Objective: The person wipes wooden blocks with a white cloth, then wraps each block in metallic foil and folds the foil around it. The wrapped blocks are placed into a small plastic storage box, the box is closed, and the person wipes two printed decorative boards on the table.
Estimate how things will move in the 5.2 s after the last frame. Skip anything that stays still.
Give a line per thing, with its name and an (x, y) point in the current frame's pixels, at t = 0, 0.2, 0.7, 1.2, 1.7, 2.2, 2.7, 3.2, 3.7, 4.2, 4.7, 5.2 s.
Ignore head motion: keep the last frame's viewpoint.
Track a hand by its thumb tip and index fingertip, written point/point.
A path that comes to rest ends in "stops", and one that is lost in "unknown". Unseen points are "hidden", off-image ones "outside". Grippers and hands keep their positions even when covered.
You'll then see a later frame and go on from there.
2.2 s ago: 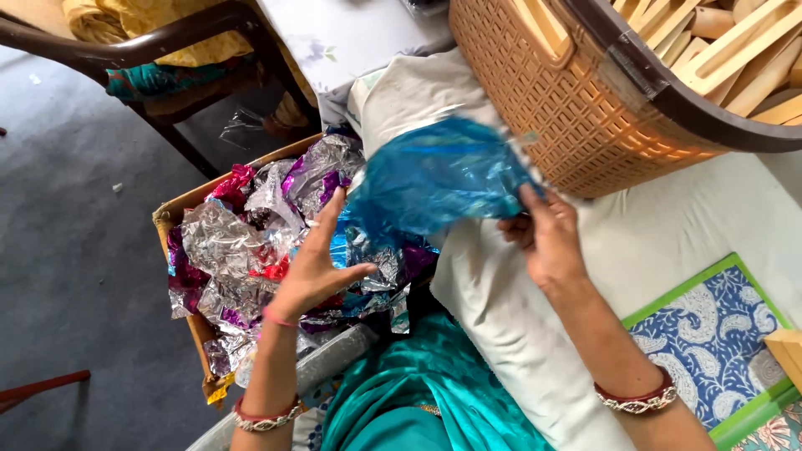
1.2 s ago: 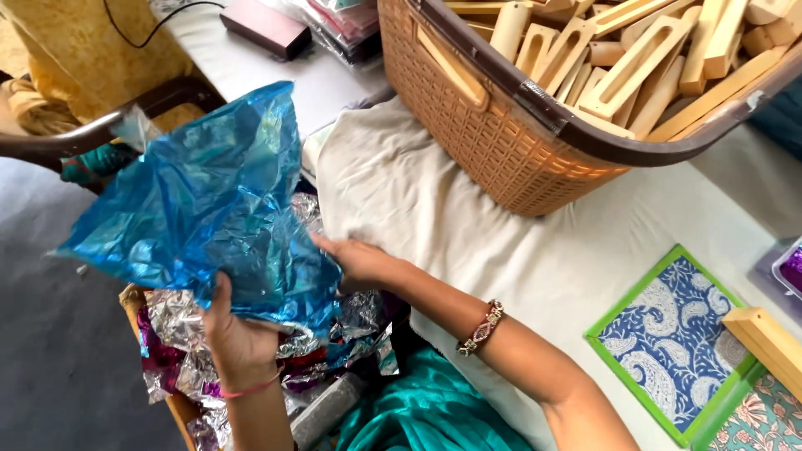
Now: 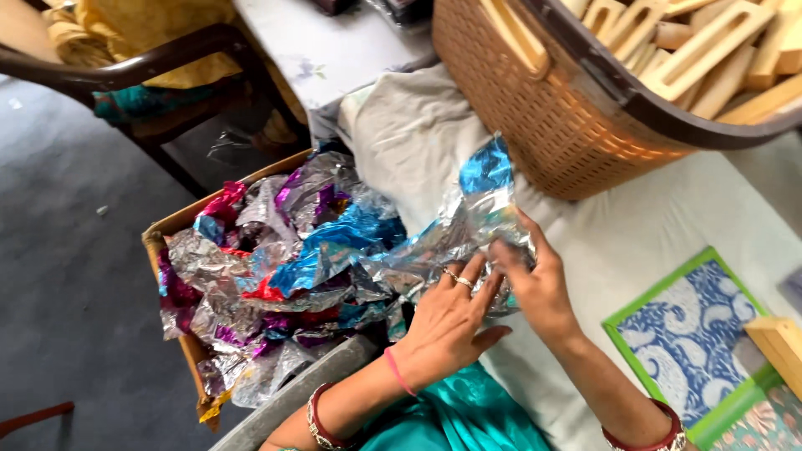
blue and silver foil sheet: (451, 238) (482, 251) (528, 256) (554, 300) (621, 354) (617, 368) (615, 375) (620, 372) (619, 377) (628, 376) (631, 384) (612, 388)
left hand: (502, 328)/(499, 263) (484, 306)/(482, 262) (462, 243)/(454, 237) (528, 251)/(528, 223) (662, 353)/(689, 310) (650, 371)/(678, 325) (654, 374)/(685, 328) (665, 364)/(688, 326) (665, 362)/(688, 326) (656, 358)/(681, 322) (662, 364)/(682, 326) (665, 365)/(685, 323)
right hand: (487, 255)/(501, 210) (558, 239)/(543, 225) (625, 271)/(616, 259) (672, 306)/(662, 299) (732, 357)/(724, 349) (761, 370)/(750, 370) (797, 437)/outside (650, 442)/(713, 425) outside outside outside outside

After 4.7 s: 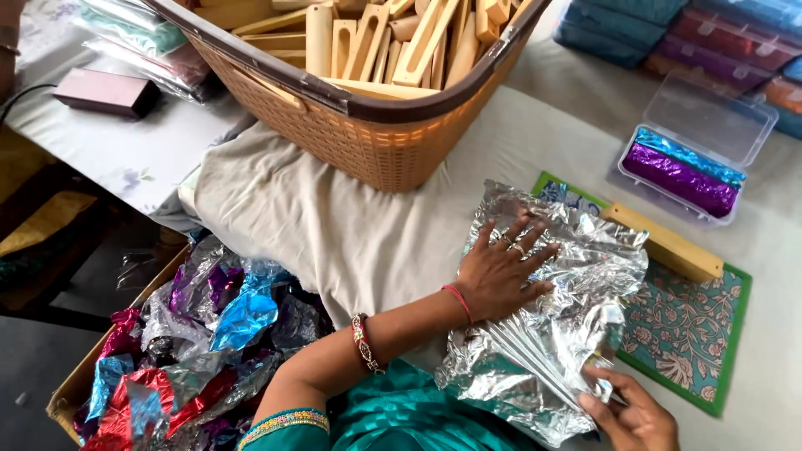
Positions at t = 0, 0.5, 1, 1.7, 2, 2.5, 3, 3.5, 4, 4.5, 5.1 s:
blue and silver foil sheet: (545, 313) (547, 319) (540, 329) (534, 318) (538, 314) (542, 316) (540, 320) stops
two-piece wooden block: (662, 243) (662, 243) (662, 243) (662, 243) (662, 243) (662, 243) (660, 233) (659, 227) (651, 230) (672, 222) (660, 224)
left hand: (551, 286)/(554, 245) (553, 285)/(554, 241) (546, 311)/(557, 253) (564, 257)/(569, 217) (566, 260)/(569, 220) (565, 262)/(569, 223) (564, 261)/(570, 222) (577, 282)/(586, 241) stops
right hand: (585, 398)/(589, 371) (637, 426)/(630, 408) (550, 290)/(554, 250) (575, 277)/(585, 242) (585, 289)/(596, 247) (630, 304)/(667, 269) (616, 270)/(648, 246) (695, 237)/(701, 226) (656, 233)/(662, 212) (675, 230)/(685, 204) (638, 246)/(656, 212)

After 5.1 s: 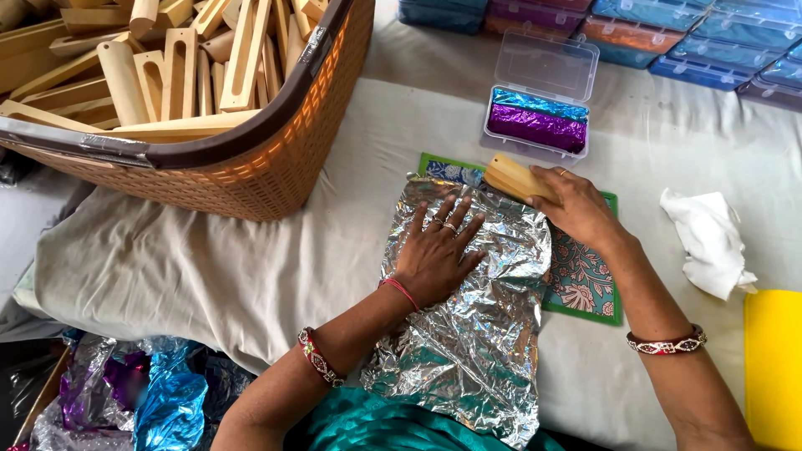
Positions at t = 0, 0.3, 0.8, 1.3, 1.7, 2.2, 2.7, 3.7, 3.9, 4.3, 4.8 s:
blue and silver foil sheet: (461, 304) (462, 301) (463, 303) (463, 307) (468, 300) (493, 294) (494, 299) (492, 302) (492, 301) (489, 308) (482, 301)
two-piece wooden block: (526, 184) (526, 187) (548, 182) (599, 204) (594, 214) (594, 214) (594, 214) (634, 192) (631, 192) (602, 177) (519, 207)
green-edged printed folding board: (555, 247) (555, 247) (555, 247) (555, 247) (532, 226) (505, 233) (517, 237) stops
left hand: (483, 253)/(480, 212) (483, 252)/(480, 212) (483, 254)/(480, 215) (484, 253)/(479, 212) (485, 253)/(481, 212) (497, 251)/(496, 213) (504, 252)/(505, 213) (510, 250)/(512, 211) (510, 250)/(512, 211) (512, 250)/(513, 211) (464, 227)/(466, 187)
right hand: (526, 202)/(531, 167) (527, 207)/(532, 172) (549, 204)/(566, 166) (597, 222)/(615, 195) (523, 220)/(534, 185) (549, 212)/(558, 203) (569, 220)/(582, 210) (605, 224)/(612, 194) (610, 221)/(614, 193) (560, 230)/(574, 187) (517, 236)/(522, 200)

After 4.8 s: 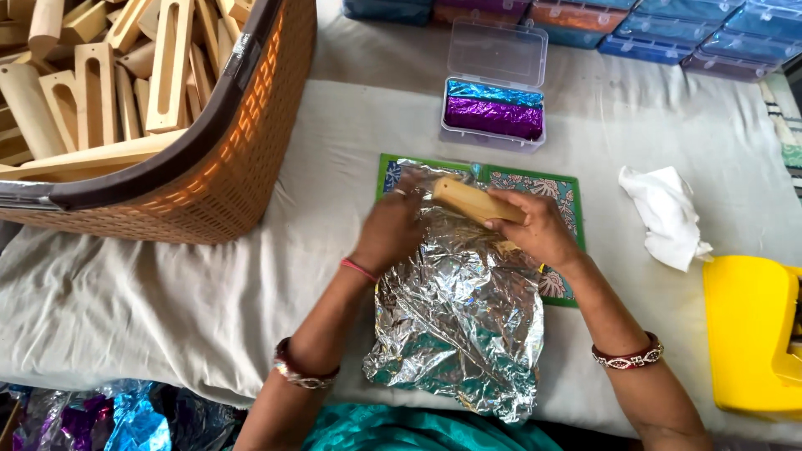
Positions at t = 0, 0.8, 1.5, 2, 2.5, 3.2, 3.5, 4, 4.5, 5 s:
blue and silver foil sheet: (457, 294) (460, 300) (458, 298) (462, 299) (465, 308) (457, 294) (462, 308) (467, 310) (471, 313) (464, 312)
two-piece wooden block: (479, 203) (481, 207) (487, 209) (482, 214) (463, 233) (451, 240) (478, 221) (493, 220) (508, 214) (517, 220)
left hand: (433, 221)/(432, 181) (428, 201)/(413, 155) (415, 184)/(415, 179) (411, 186)/(414, 177) (441, 227)/(448, 204) (440, 219)/(439, 196) (443, 219)/(439, 197) (444, 218)/(442, 196) (462, 217)/(454, 168) (452, 222)/(462, 206)
right hand: (486, 226)/(488, 189) (481, 233)/(479, 195) (509, 208)/(513, 180) (512, 217)/(514, 195) (519, 241)/(521, 206) (513, 249)/(519, 214) (515, 230)/(522, 201) (529, 209)/(526, 198) (520, 228)/(523, 217) (546, 202)/(545, 194)

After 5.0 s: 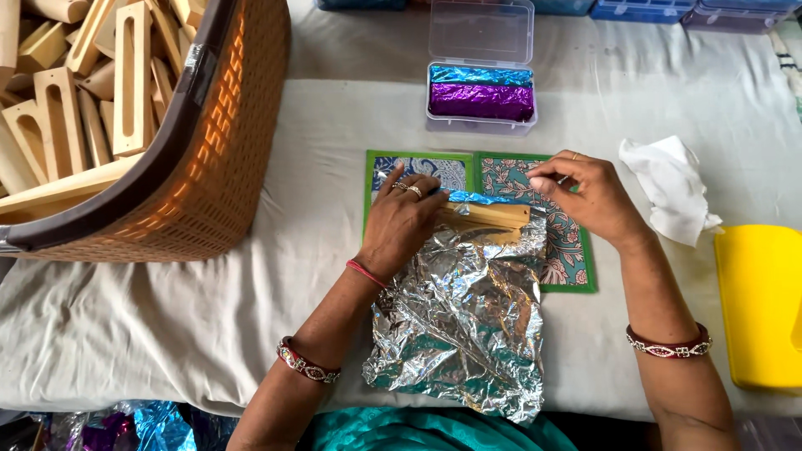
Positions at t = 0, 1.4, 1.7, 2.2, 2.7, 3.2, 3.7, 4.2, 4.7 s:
blue and silver foil sheet: (457, 304) (457, 300) (457, 303) (469, 292) (475, 290) stops
two-piece wooden block: (482, 215) (481, 221) (480, 225) (474, 216) (463, 210) stops
left hand: (438, 213)/(446, 196) (434, 235)/(441, 207) (428, 248)/(436, 219) (448, 225)/(443, 198) (443, 226)/(446, 192) (442, 225)/(446, 193) (442, 226)/(446, 194) (444, 226)/(447, 193) (446, 228)/(450, 187)
right hand: (533, 184)/(532, 175) (516, 222)/(514, 198) (515, 233)/(507, 206) (512, 230)/(511, 198) (477, 239)/(463, 228) (470, 244)/(464, 235) (479, 246)/(470, 237) (469, 230)/(472, 224) (469, 229)/(471, 222)

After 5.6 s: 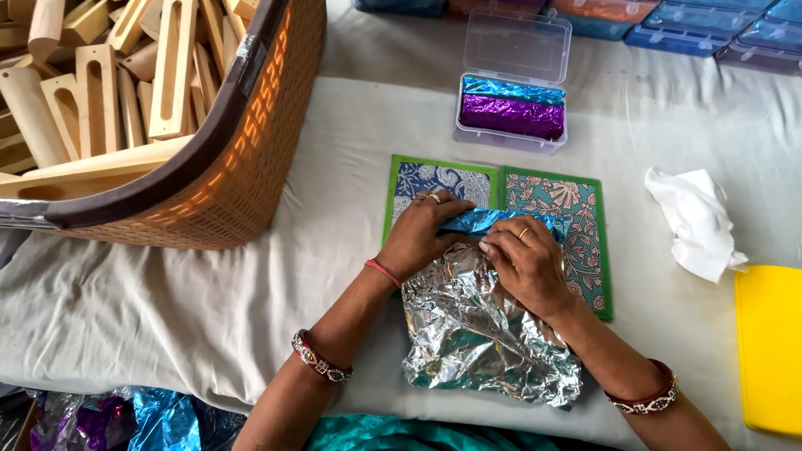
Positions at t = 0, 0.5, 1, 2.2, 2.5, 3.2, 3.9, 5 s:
blue and silver foil sheet: (489, 303) (489, 304) (490, 305) (499, 300) (494, 302) (490, 297) (501, 300) (491, 286)
two-piece wooden block: (486, 223) (487, 225) (488, 226) (511, 228) (509, 232) (504, 225) (494, 227) (493, 224)
left hand: (464, 240)/(472, 204) (462, 241)/(471, 204) (464, 241)/(473, 205) (474, 238)/(482, 204) (472, 241)/(481, 207) (461, 235)/(469, 200) (466, 242)/(463, 196) (451, 214)/(454, 179)
right hand: (483, 246)/(488, 241) (485, 241)/(495, 240) (497, 238)/(502, 239) (766, 407)/(773, 403) outside/(730, 424) (587, 240)/(590, 217) (535, 247)/(537, 215) (527, 247)/(534, 215)

